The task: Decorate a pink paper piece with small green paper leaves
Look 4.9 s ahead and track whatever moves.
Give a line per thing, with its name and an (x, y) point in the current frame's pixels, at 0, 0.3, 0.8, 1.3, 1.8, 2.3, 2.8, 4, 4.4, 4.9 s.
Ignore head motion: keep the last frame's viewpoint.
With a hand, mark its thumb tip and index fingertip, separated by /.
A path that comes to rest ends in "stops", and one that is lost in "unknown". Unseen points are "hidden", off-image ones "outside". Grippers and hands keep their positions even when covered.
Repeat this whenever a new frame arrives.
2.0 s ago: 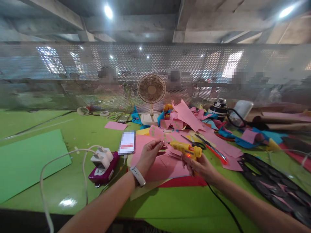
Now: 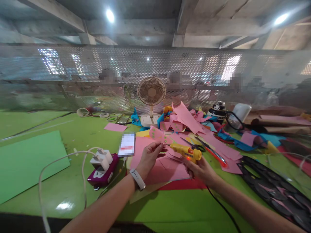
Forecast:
yellow hot glue gun: (188, 152) (188, 152) (188, 152) (188, 153) (187, 153) (187, 153) (188, 153) (264, 179) (273, 187) (273, 187)
right hand: (182, 160)/(185, 164) (182, 160)/(185, 164) (182, 160)/(185, 164) (182, 161)/(185, 164) (182, 161)/(184, 163) (182, 161)/(184, 164) (182, 160)/(185, 163) (266, 185)/(267, 178) (202, 165)/(195, 158) (194, 165)/(187, 162)

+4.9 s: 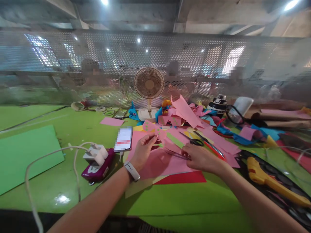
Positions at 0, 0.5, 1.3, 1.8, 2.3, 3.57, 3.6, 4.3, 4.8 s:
small pink paper piece decorated with leaves: (154, 130) (153, 128) (151, 128) (151, 129) (149, 127) stops
left hand: (158, 137)/(159, 138) (157, 136)/(159, 136) (155, 135)/(157, 136) (155, 135)/(157, 135) (154, 135)/(155, 134) (152, 133)/(152, 133) stops
right hand: (191, 160)/(184, 156) (207, 139)/(206, 140) (188, 161)/(181, 156) (189, 160)/(182, 155) (202, 141)/(202, 141) (186, 146)/(188, 149) (186, 147)/(188, 149) (198, 141)/(196, 139) (191, 155)/(187, 152)

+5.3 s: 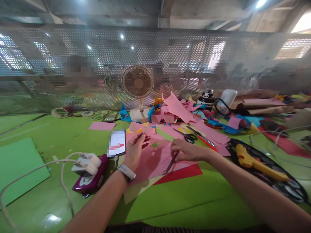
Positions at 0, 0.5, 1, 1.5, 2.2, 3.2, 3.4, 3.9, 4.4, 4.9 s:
small pink paper piece decorated with leaves: (141, 129) (143, 130) (144, 130) (144, 130) (144, 131) (149, 137) (149, 137) (149, 136) (149, 135) (149, 133)
metal tweezers: (171, 163) (171, 136) (170, 140) (168, 143) (167, 143) (166, 145) (166, 146) (166, 146) (165, 145) (166, 142)
left hand: (147, 134)/(147, 134) (147, 135)/(147, 135) (148, 135)/(148, 135) (148, 136)/(148, 136) (148, 136)/(149, 136) (153, 141)/(151, 142) (153, 142)/(151, 143) (152, 142)/(151, 142) (153, 141)/(152, 141) (153, 140)/(154, 141)
right hand: (174, 162)/(174, 159) (175, 140)/(175, 141) (175, 141)/(176, 146) (172, 145)/(172, 146) stops

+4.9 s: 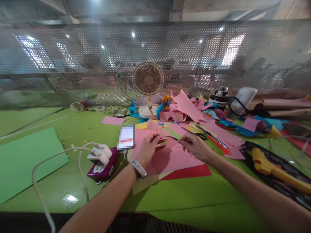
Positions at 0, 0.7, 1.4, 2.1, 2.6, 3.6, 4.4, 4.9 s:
small pink paper piece decorated with leaves: (157, 129) (158, 129) (160, 131) (159, 131) (165, 131) (171, 133) (168, 134) (166, 134)
metal tweezers: (175, 138) (175, 140) (174, 140) (174, 140) (179, 131) (178, 133) (176, 135) (176, 135)
small green paper leaf: (164, 137) (164, 138) (164, 138) (163, 138) (169, 137) (174, 138) (172, 138) (171, 138)
left hand: (161, 136)/(162, 137) (163, 136)/(162, 138) (164, 137)/(164, 138) (166, 139)/(164, 138) (169, 141)/(168, 139) (174, 144)/(171, 139) stops
right hand: (180, 142)/(181, 145) (180, 142)/(182, 146) (180, 142)/(182, 146) (180, 143)/(182, 146) (181, 138)/(180, 139) (178, 142)/(180, 144) (177, 143)/(179, 145) (177, 144)/(182, 147)

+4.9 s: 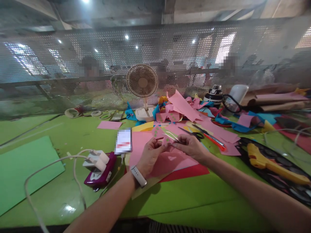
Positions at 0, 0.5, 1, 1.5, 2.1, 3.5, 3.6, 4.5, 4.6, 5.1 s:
small pink paper piece decorated with leaves: (163, 135) (161, 140) (167, 141) (174, 134) (192, 109) hidden hidden hidden hidden hidden
metal tweezers: (173, 136) (172, 141) (173, 137) (184, 123) (203, 100) (182, 132) (185, 133) (189, 128) stops
light green paper strip: (180, 139) (180, 139) (180, 139) (180, 139) (180, 139) (180, 139) (180, 139) (180, 139) (180, 139) (179, 131)
left hand: (170, 145)/(168, 140) (168, 142)/(164, 144) (159, 137)/(160, 137) (161, 139)/(162, 137) (157, 137)/(159, 134) (152, 134)/(155, 132) (152, 133)/(154, 131) unknown
right hand: (173, 145)/(179, 148) (171, 148)/(173, 150) (174, 144)/(176, 147) (183, 131)/(185, 134) (200, 109)/(203, 112) (185, 135)/(184, 136) (186, 136)/(186, 135) (191, 134)/(195, 129) (191, 133)/(195, 128) (190, 137)/(192, 130)

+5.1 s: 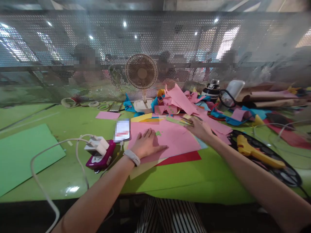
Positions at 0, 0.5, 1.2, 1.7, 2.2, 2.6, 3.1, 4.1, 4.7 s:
metal tweezers: (187, 121) (183, 133) (184, 128) (192, 117) (198, 112) (196, 115) (196, 120) (191, 133) (188, 131)
rectangular pink paper sheet: (166, 146) (166, 145) (166, 135) (166, 121) (167, 122) (166, 119) (166, 127) (167, 148) (163, 143)
left hand: (165, 148)/(157, 131) (160, 150)/(155, 130) (163, 142)/(166, 127) (151, 124)/(152, 123) (146, 118)/(147, 118) (145, 117)/(146, 114) (160, 137)/(159, 107) (169, 162)/(169, 166) (186, 155)/(186, 142)
right hand: (185, 128)/(187, 122) (179, 139)/(176, 131) (180, 131)/(177, 131) (186, 119)/(189, 124) (191, 120)/(191, 120) (188, 120)/(192, 123) (193, 125)/(187, 125) (190, 151)/(184, 148) (185, 142)/(193, 146)

